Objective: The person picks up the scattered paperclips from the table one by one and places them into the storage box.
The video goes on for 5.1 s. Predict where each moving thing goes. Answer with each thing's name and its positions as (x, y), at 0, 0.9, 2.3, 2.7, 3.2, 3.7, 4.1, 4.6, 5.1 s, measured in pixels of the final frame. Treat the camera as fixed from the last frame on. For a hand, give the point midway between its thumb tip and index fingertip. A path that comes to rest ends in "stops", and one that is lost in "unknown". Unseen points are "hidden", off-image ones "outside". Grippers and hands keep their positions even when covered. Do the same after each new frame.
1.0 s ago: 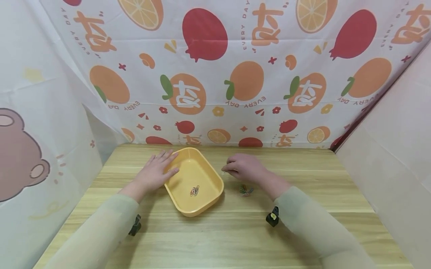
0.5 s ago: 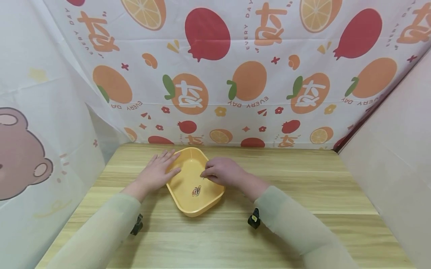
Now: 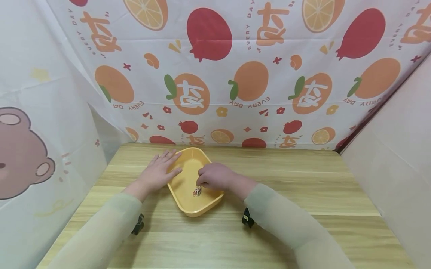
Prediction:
right hand: (187, 187) (185, 189) (239, 188) (245, 191) (244, 192) (246, 190) stops

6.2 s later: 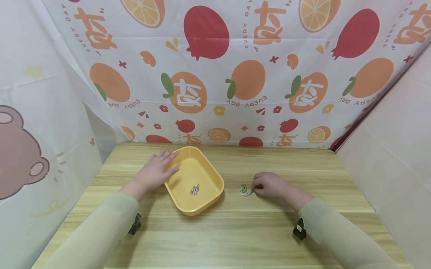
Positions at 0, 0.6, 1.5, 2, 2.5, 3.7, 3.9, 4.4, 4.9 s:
blue paperclip: (252, 192) (252, 185) (237, 172) (214, 172) (198, 178) (197, 189) stops
right hand: (242, 192) (241, 184) (228, 172) (204, 171) (189, 177) (183, 183) (185, 181) (202, 173) (228, 182)

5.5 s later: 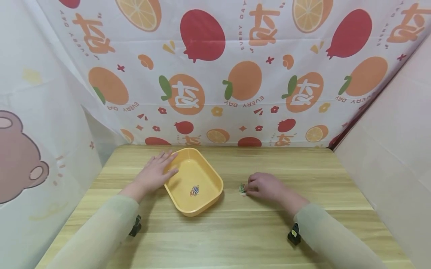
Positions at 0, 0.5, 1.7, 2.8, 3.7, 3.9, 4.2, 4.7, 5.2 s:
white paperclip: (244, 195) (245, 197) (243, 189) (232, 174) (202, 182) (199, 185) stops
right hand: (234, 195) (235, 197) (234, 190) (221, 176) (191, 184) (189, 187) (190, 188) (190, 187) (185, 185)

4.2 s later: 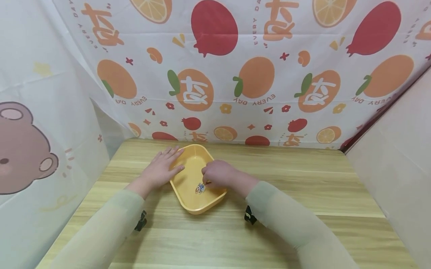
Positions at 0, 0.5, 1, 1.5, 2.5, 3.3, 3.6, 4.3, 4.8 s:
right hand: (196, 187) (196, 185) (191, 183) (194, 175) (239, 182) (237, 185) stops

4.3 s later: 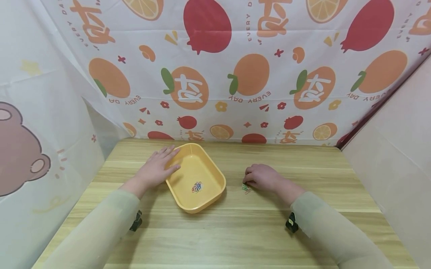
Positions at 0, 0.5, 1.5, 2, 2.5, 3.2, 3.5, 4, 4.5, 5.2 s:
green paperclip: (245, 185) (247, 184) (248, 184) (249, 183) (248, 182) (239, 172) (230, 167) (207, 172) (200, 185) (202, 188)
right hand: (234, 184) (236, 184) (238, 185) (238, 183) (238, 182) (229, 171) (219, 167) (197, 171) (189, 184) (188, 182)

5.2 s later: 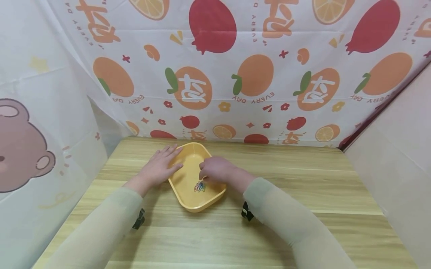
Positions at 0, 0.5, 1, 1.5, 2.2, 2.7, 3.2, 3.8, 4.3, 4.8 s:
right hand: (191, 182) (196, 175) (222, 177) (242, 187) (243, 187) (243, 187) (244, 186) (247, 186) (247, 188) (243, 188)

